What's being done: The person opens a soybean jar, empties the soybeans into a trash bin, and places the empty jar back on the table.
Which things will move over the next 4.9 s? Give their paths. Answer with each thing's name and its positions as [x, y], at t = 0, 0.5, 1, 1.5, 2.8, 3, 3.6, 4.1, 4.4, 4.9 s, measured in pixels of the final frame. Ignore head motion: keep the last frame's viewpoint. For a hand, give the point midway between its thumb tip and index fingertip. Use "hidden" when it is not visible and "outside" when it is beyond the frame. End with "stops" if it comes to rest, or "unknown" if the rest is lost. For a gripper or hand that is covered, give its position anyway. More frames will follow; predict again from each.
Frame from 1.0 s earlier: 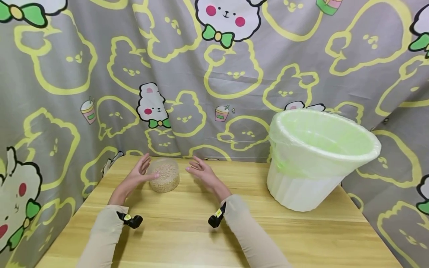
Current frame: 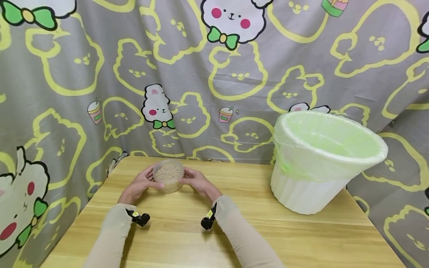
clear plastic soybean jar: [169, 176] [188, 159] [222, 140] [234, 148] [236, 154] [235, 155] [235, 157] [234, 160] [233, 156] [231, 161]
round translucent jar lid: [168, 170] [187, 153] [222, 134] [235, 143] [236, 150] [236, 150] [237, 153] [237, 155] [235, 152] [239, 154]
left hand: [160, 175] [182, 158] [214, 136] [229, 146] [234, 155] [233, 156] [235, 158] [234, 160] [233, 157] [231, 160]
right hand: [179, 174] [195, 156] [229, 137] [243, 146] [238, 151] [237, 151] [237, 155] [235, 155] [233, 151] [235, 154]

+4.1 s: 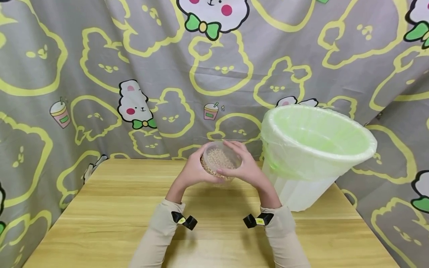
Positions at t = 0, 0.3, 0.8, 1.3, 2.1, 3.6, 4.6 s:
clear plastic soybean jar: [219, 162] [217, 158] [216, 163] [191, 149] [180, 147] [182, 147] [185, 149]
round translucent jar lid: [222, 157] [220, 153] [224, 155] [231, 154] [225, 177] [226, 192] [231, 194]
left hand: [220, 161] [219, 157] [217, 161] [190, 148] [179, 145] [181, 145] [184, 147]
right hand: [221, 155] [218, 151] [220, 155] [227, 155] [222, 176] [224, 194] [246, 140]

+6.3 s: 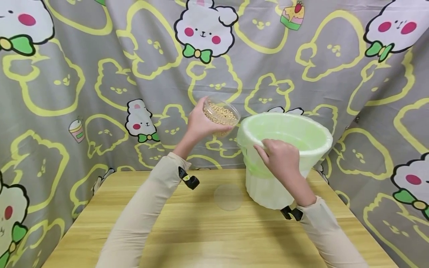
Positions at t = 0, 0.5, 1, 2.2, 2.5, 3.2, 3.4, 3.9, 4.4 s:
clear plastic soybean jar: [221, 116] [232, 112] [239, 111] [241, 112] stops
left hand: [220, 110] [233, 107] [240, 108] [243, 108] [244, 107] [245, 109] stops

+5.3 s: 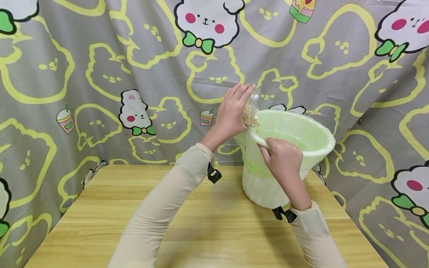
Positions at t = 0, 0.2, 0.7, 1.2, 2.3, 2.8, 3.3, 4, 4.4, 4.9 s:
clear plastic soybean jar: [249, 108] [249, 108] [250, 108] [252, 108] [258, 109] [260, 110] [263, 111] [263, 109] [271, 107] [265, 109]
left hand: [251, 105] [253, 105] [252, 105] [253, 103] [256, 101] [258, 100] [263, 103] [262, 99] [269, 100] [265, 100]

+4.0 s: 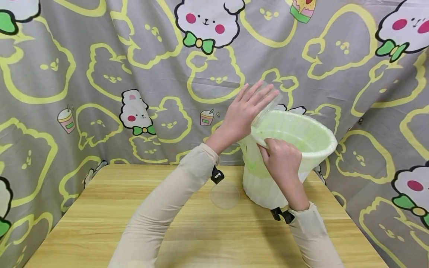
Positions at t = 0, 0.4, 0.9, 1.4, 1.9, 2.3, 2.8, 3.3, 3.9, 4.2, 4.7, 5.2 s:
clear plastic soybean jar: [263, 109] [271, 107] [265, 109] [265, 101] [265, 105] [257, 103] [233, 108] [202, 129] [176, 158] [173, 170] [171, 176] [172, 180]
left hand: [262, 99] [269, 100] [265, 100] [263, 99] [262, 102] [256, 101] [232, 109] [198, 130] [173, 158] [168, 168] [168, 174] [168, 179]

